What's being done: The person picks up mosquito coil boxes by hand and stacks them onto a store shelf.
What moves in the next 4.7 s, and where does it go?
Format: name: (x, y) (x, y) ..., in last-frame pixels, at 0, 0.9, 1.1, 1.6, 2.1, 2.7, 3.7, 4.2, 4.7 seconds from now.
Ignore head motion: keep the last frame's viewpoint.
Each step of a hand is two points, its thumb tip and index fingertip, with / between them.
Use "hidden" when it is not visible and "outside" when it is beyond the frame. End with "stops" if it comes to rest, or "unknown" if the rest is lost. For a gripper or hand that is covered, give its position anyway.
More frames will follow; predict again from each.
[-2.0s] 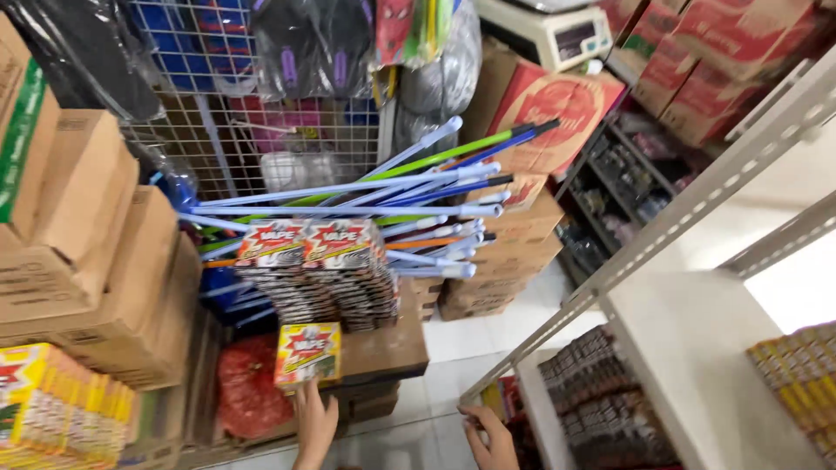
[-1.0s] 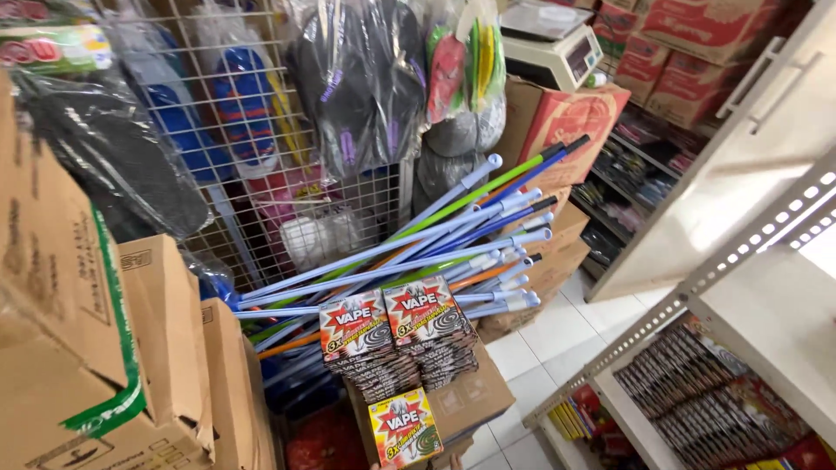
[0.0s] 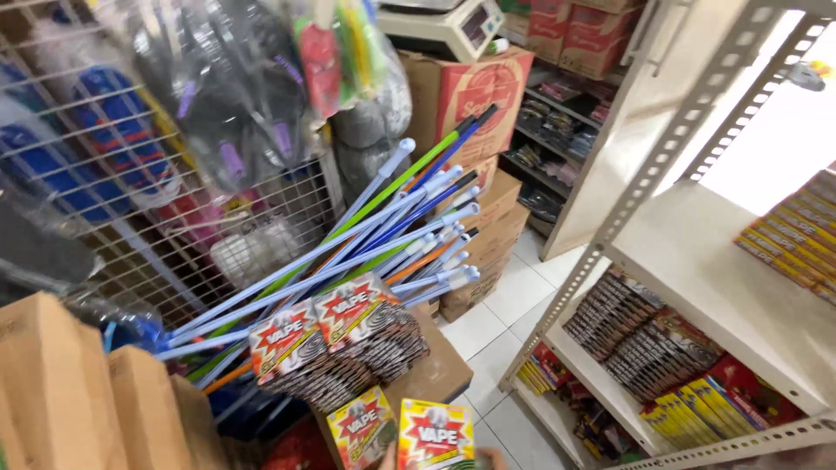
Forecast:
yellow VAPE mosquito coil box: (436, 437) (667, 390) (688, 360) (823, 146) outside outside hidden hidden hidden
yellow VAPE mosquito coil box: (362, 428) (362, 428) (362, 428) (362, 428) (362, 428) (362, 428) (362, 428) (362, 428) (383, 402)
left hand: (425, 434)/(417, 409) (624, 399)/(610, 371) (633, 358)/(625, 338) (730, 190)/(725, 155) (780, 142)/(779, 103) (786, 171)/(822, 125) (549, 399)/(540, 383) (456, 461)/(440, 447) (372, 438)/(360, 434)
right hand: (460, 447)/(475, 416) (655, 407)/(673, 379) (758, 408)/(742, 381) (797, 215)/outside outside outside (602, 335)/(592, 326) (493, 420)/(475, 407) (411, 428)/(401, 388)

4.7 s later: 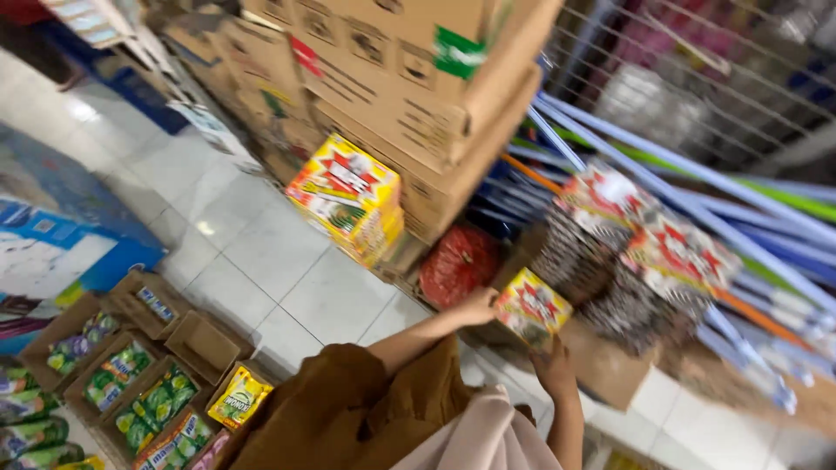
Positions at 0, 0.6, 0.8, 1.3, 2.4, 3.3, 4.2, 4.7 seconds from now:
yellow VAPE mosquito coil box: (532, 308) (507, 304) (503, 308) (501, 316) (579, 381) outside hidden hidden
left hand: (503, 309)/(501, 297) (488, 312)/(488, 293) (487, 323)/(476, 295) (470, 325)/(466, 310) (517, 385)/(527, 338) outside unknown
right hand: (527, 346)/(557, 324) (512, 327)/(533, 304) (510, 328)/(532, 308) (529, 334)/(524, 317) (529, 398)/(570, 358) outside unknown

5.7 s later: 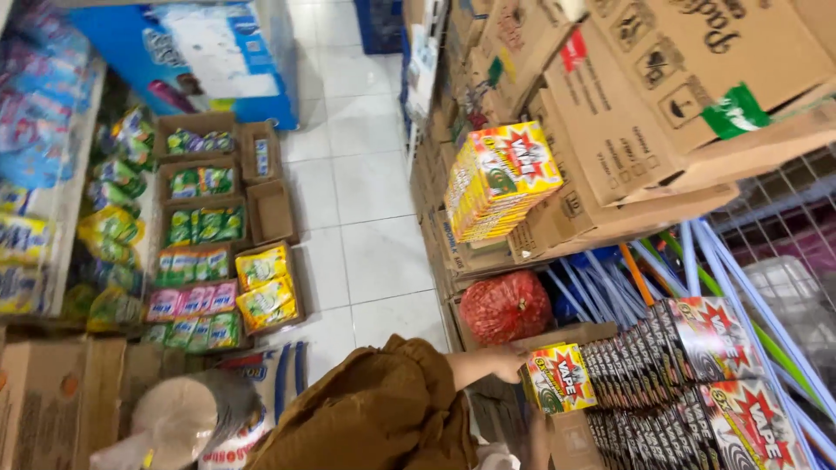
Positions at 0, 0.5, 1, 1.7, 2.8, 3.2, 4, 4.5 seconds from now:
yellow VAPE mosquito coil box: (559, 379) (565, 371) (559, 371) (543, 379) outside outside hidden hidden
left hand: (522, 381)/(537, 344) (519, 388)/(541, 355) (524, 375)/(548, 351) (520, 374)/(535, 358) outside outside unknown
right hand: (537, 392)/(536, 388) (528, 404)/(553, 402) (539, 406)/(557, 414) (545, 434)/(558, 420) outside outside unknown

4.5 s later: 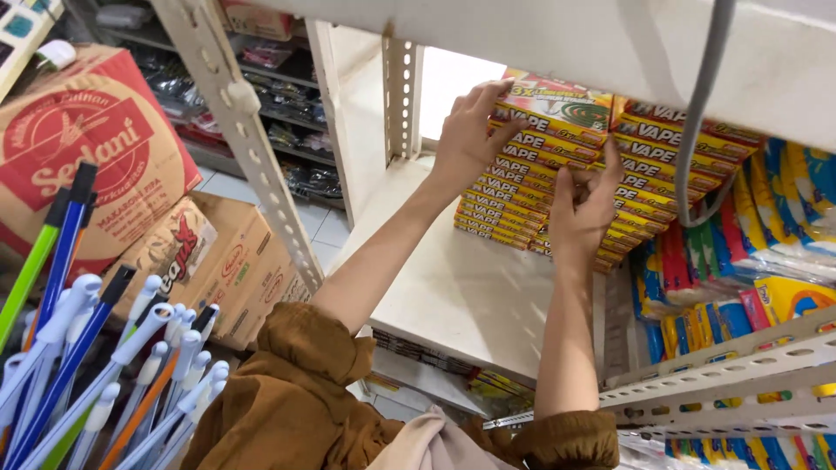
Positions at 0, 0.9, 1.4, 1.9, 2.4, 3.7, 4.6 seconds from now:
yellow VAPE mosquito coil box: (554, 107) (553, 75) (553, 75) (553, 75) (553, 75) (553, 75) hidden
yellow VAPE mosquito coil box: outside outside outside outside outside (441, 341) (553, 90)
left hand: (527, 122)/(508, 81) (354, 381)/(344, 354) outside outside outside (399, 381)/(396, 345) (508, 144)/(501, 72)
right hand: (566, 173)/(609, 140) (428, 339)/(428, 321) outside outside outside (454, 395)/(471, 342) (586, 129)/(608, 117)

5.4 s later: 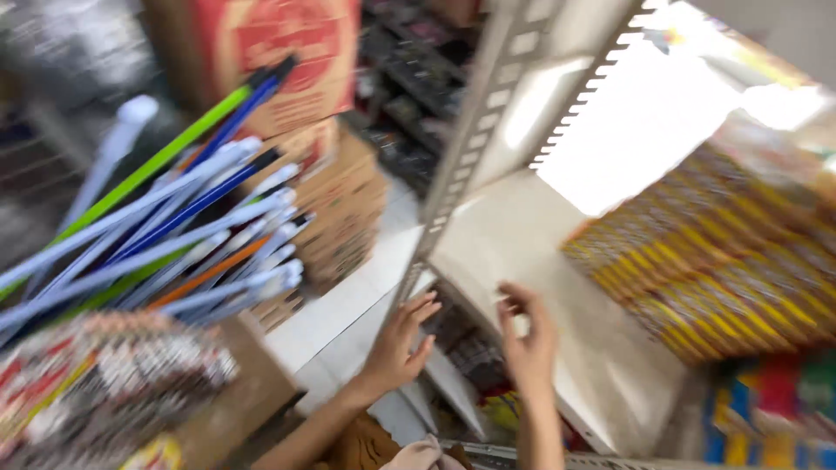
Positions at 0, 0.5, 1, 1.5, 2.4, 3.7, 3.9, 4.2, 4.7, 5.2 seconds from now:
yellow VAPE mosquito coil box: (154, 457) (154, 457) (164, 461) outside (299, 434) (781, 196) (809, 149) (802, 135) (802, 135) hidden
left hand: (429, 338)/(434, 305) (254, 447)/(246, 428) outside outside (267, 452)/(280, 411) (686, 217)/(705, 147) (744, 153)/(744, 101) (745, 142)/(744, 102) (617, 249)/(633, 209) (389, 432)/(393, 416)
right hand: (502, 304)/(503, 287) (249, 430)/(249, 416) outside/(195, 440) outside/(214, 465) (310, 433)/(333, 394) (731, 263)/(795, 251) (800, 201)/outside (821, 196)/outside (598, 272)/(631, 256) (439, 364)/(435, 352)

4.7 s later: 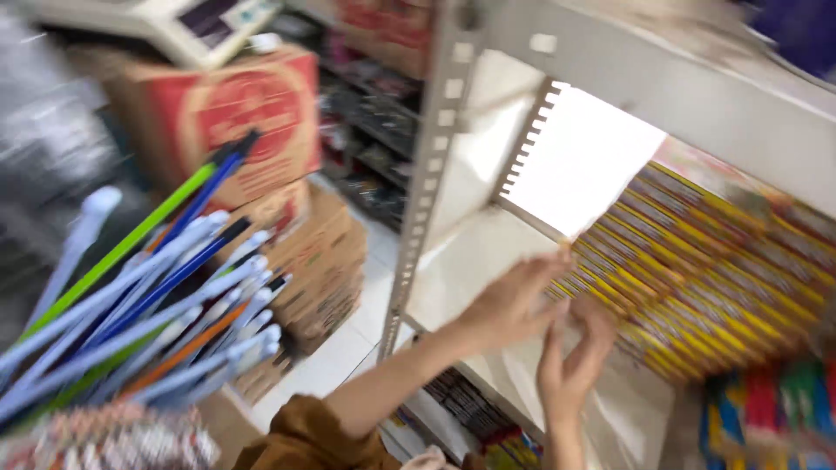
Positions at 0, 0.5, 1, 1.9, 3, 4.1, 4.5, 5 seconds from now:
left hand: (565, 305)/(572, 262) outside outside unknown
right hand: (555, 325)/(581, 308) (423, 437)/(417, 424) outside outside outside unknown

